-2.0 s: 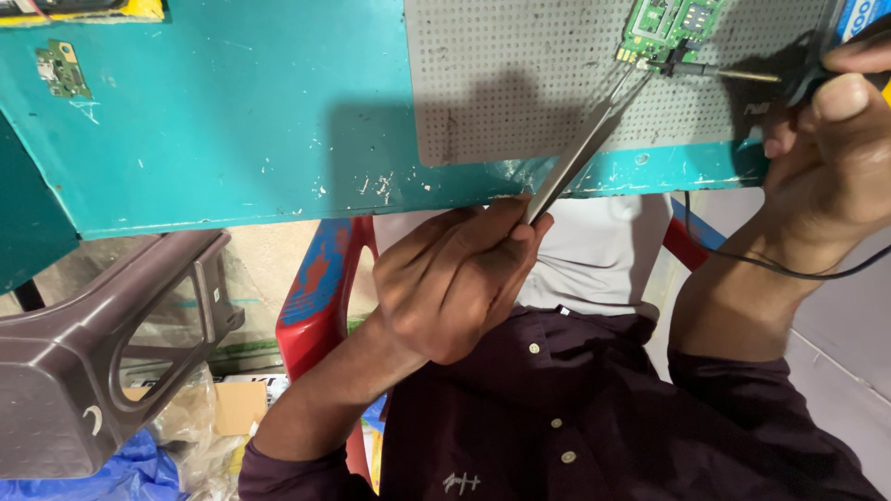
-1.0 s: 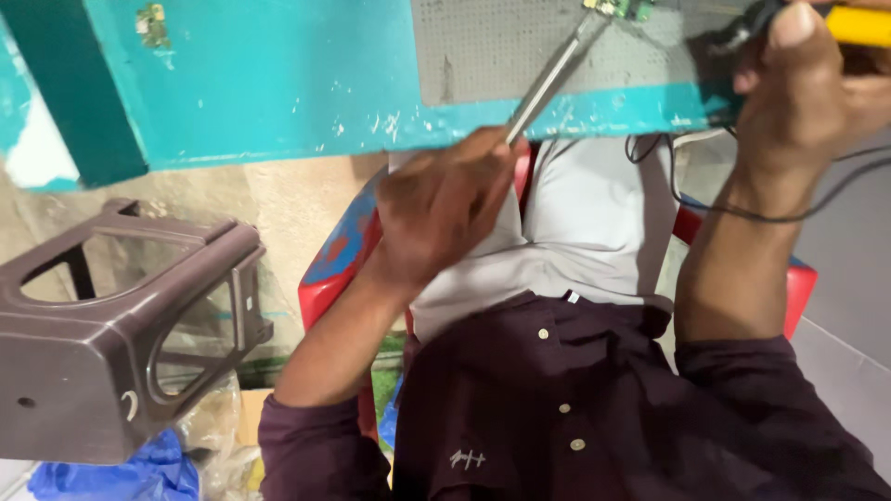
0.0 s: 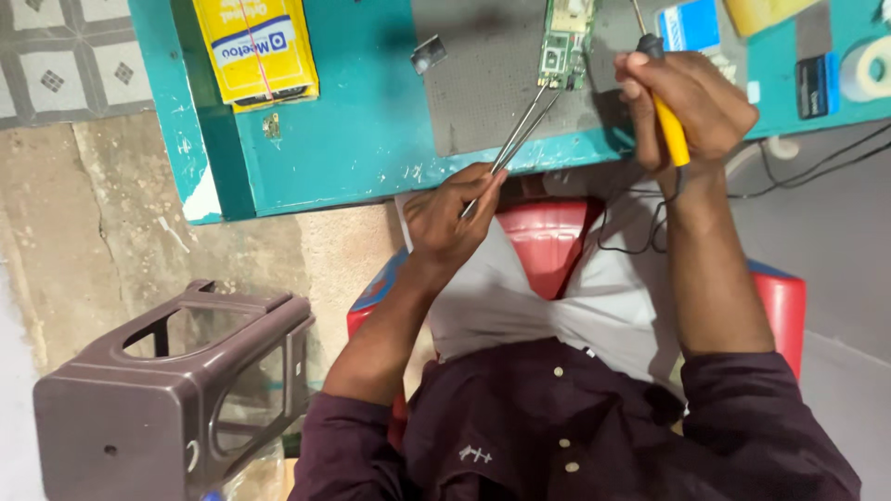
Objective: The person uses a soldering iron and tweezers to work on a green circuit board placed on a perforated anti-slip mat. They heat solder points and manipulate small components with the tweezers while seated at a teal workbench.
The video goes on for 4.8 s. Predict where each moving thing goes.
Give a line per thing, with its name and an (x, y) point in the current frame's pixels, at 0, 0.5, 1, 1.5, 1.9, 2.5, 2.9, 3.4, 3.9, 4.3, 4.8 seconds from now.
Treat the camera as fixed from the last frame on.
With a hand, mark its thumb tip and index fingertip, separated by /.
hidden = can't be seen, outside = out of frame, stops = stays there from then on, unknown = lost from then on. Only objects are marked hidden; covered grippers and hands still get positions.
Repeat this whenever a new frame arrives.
yellow-handled soldering iron: (659, 84) (680, 18) (631, 25) (591, 30) (618, 37) (583, 62) (788, 191) (683, 263) (695, 258) (687, 251) (663, 252)
metal tweezers: (507, 153) (505, 141) (491, 148) (458, 193) (458, 200) (466, 207) (477, 208) (480, 202) (435, 213) (491, 203) (486, 189)
long green circuit board: (568, 31) (568, 31) (552, 64) (540, 91) (543, 95) (541, 101) (549, 158) stops
left hand: (501, 173)/(482, 183) (493, 166)/(477, 176) (477, 180)/(466, 188) (441, 224)/(432, 234) (446, 227)/(435, 236) (451, 232)/(440, 240) (451, 234)/(435, 244) (453, 230)/(442, 224) (440, 235)/(441, 212) (474, 216)/(466, 193) (467, 201)/(466, 179)
right hand: (637, 69)/(638, 57) (649, 14)/outside unknown

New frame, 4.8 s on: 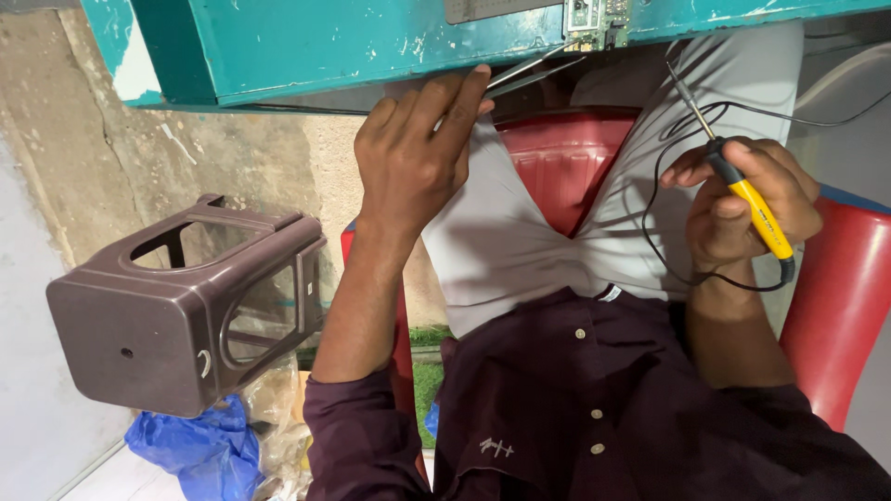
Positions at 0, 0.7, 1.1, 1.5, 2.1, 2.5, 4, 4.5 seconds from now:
yellow-handled soldering iron: (729, 173) (718, 172) (671, 145) (665, 138) (672, 127) stops
right hand: (735, 216)/(733, 144) (721, 205)/(719, 145) (660, 150)/(671, 107) (657, 145)/(663, 104) (665, 136)/(666, 94) stops

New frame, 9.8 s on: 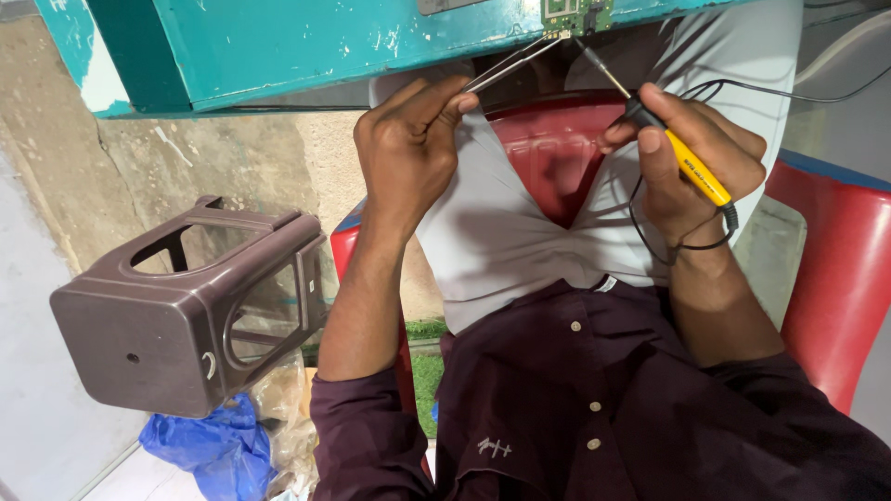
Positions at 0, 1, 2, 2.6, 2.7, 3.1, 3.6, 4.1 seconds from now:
yellow-handled soldering iron: (654, 124) (655, 124) (661, 114) (662, 115) (670, 116) (694, 117) (663, 167) (612, 142)
metal tweezers: (494, 74) (495, 75) (494, 75) (494, 77) (498, 77) (491, 73) (569, 85) (641, 103)
left hand: (470, 92)/(465, 75) (470, 91)/(467, 76) (469, 89)/(466, 75) (469, 91)/(466, 77) (470, 93)/(469, 76) (488, 99)/(476, 66) (552, 154)/(570, 128) (596, 227)/(593, 169)
right hand: (647, 124)/(646, 88) (645, 120)/(646, 85) (651, 115)/(650, 81) (657, 115)/(652, 80) (663, 114)/(660, 76) (687, 125)/(693, 73) (615, 180)/(650, 174) (592, 170)/(601, 146)

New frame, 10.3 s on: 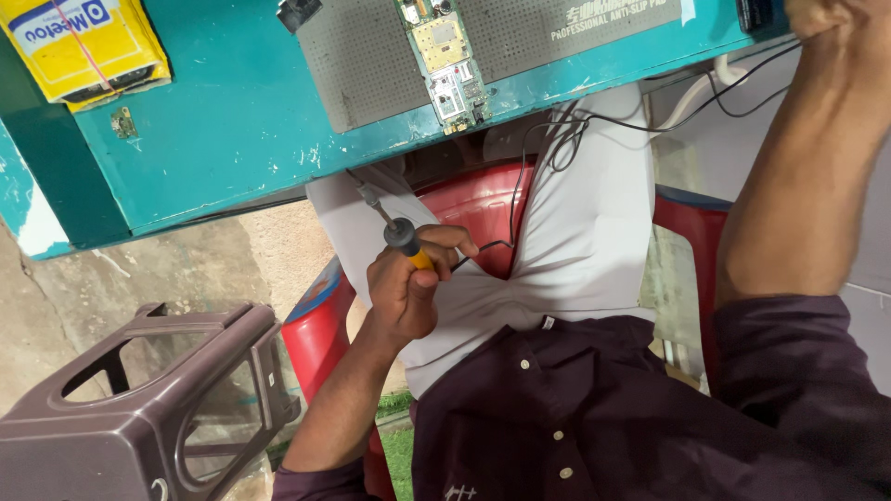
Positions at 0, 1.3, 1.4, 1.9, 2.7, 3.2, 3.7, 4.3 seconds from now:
yellow-handled soldering iron: (405, 241) (403, 189) (406, 185) (409, 174) (411, 172) (396, 166) (385, 154) (380, 151)
metal tweezers: hidden (595, 132) (591, 141) (579, 144) (547, 189) (533, 193) (529, 193) (540, 200)
left hand: (425, 274)/(440, 269) (422, 233)/(445, 239) (425, 228)/(450, 234) (427, 216)/(454, 223) (428, 219)/(453, 230) (418, 213)/(443, 227) (406, 205)/(434, 224) (396, 198)/(425, 223)
right hand: outside (562, 109)/(550, 122) (562, 119)/(550, 131) (562, 127)/(548, 130) (524, 173)/(527, 158) (507, 177)/(514, 166) (508, 183)/(513, 168) (515, 193)/(519, 181)

